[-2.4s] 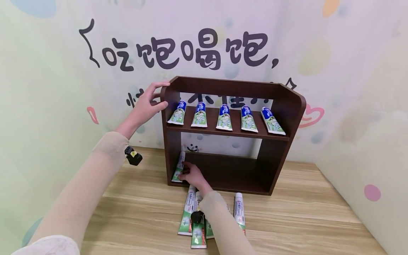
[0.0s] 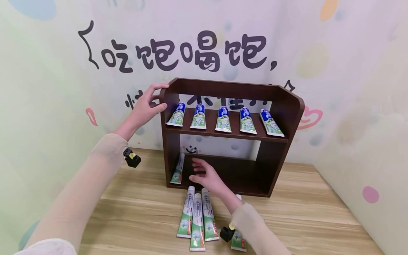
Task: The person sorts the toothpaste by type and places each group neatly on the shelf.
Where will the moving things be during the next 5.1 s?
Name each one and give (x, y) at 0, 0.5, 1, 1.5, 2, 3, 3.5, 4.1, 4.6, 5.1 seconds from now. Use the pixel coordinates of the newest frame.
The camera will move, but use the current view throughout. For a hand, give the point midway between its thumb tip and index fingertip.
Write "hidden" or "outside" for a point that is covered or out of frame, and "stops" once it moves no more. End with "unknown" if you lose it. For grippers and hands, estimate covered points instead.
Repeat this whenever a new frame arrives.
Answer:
white and green toothpaste tube: (238, 234) (238, 234) (238, 234) (238, 234) (238, 234) (238, 234) (238, 221) (236, 220) (235, 220) (233, 220)
right hand: (190, 167) (196, 171) (210, 177) (222, 181) (232, 187) (238, 206) (235, 213) (231, 214) (230, 213) (231, 210)

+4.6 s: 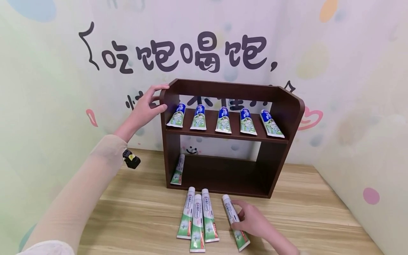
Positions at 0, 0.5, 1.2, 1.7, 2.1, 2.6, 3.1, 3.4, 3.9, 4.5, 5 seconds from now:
white and green toothpaste tube: (235, 222) (234, 222) (231, 211) (227, 200) (223, 190) (216, 180) (211, 171) (209, 168) (203, 163) (200, 162) (199, 168)
right hand: (230, 214) (231, 211) (228, 202) (226, 193) (222, 184) (217, 175) (213, 167) (212, 165) (207, 160) (201, 160) (199, 166)

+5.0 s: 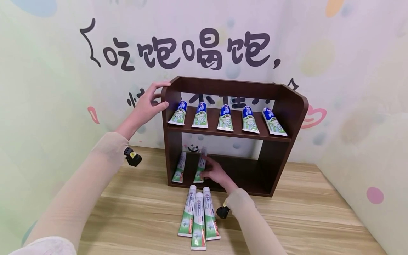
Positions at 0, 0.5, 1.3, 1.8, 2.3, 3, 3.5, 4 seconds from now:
right hand: (201, 164) (199, 167) (199, 169) (200, 169) (200, 169) (200, 169) (203, 170) (207, 174)

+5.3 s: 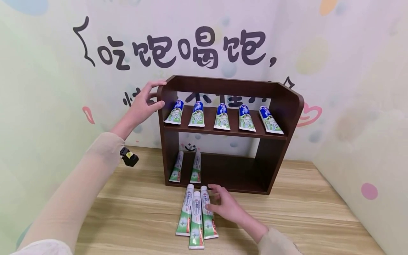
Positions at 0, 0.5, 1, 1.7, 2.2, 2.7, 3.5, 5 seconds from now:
white and green toothpaste tube: (207, 212) (207, 212) (207, 212) (206, 212) (208, 213) (209, 212) (210, 206) (215, 172)
right hand: (206, 196) (205, 203) (203, 206) (202, 207) (203, 207) (207, 210) (210, 204) (216, 170)

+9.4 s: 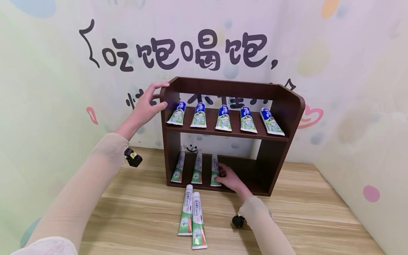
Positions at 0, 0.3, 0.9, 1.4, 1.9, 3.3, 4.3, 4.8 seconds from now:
right hand: (216, 171) (215, 171) (215, 171) (215, 170) (216, 168) (203, 172) (194, 197) (193, 204)

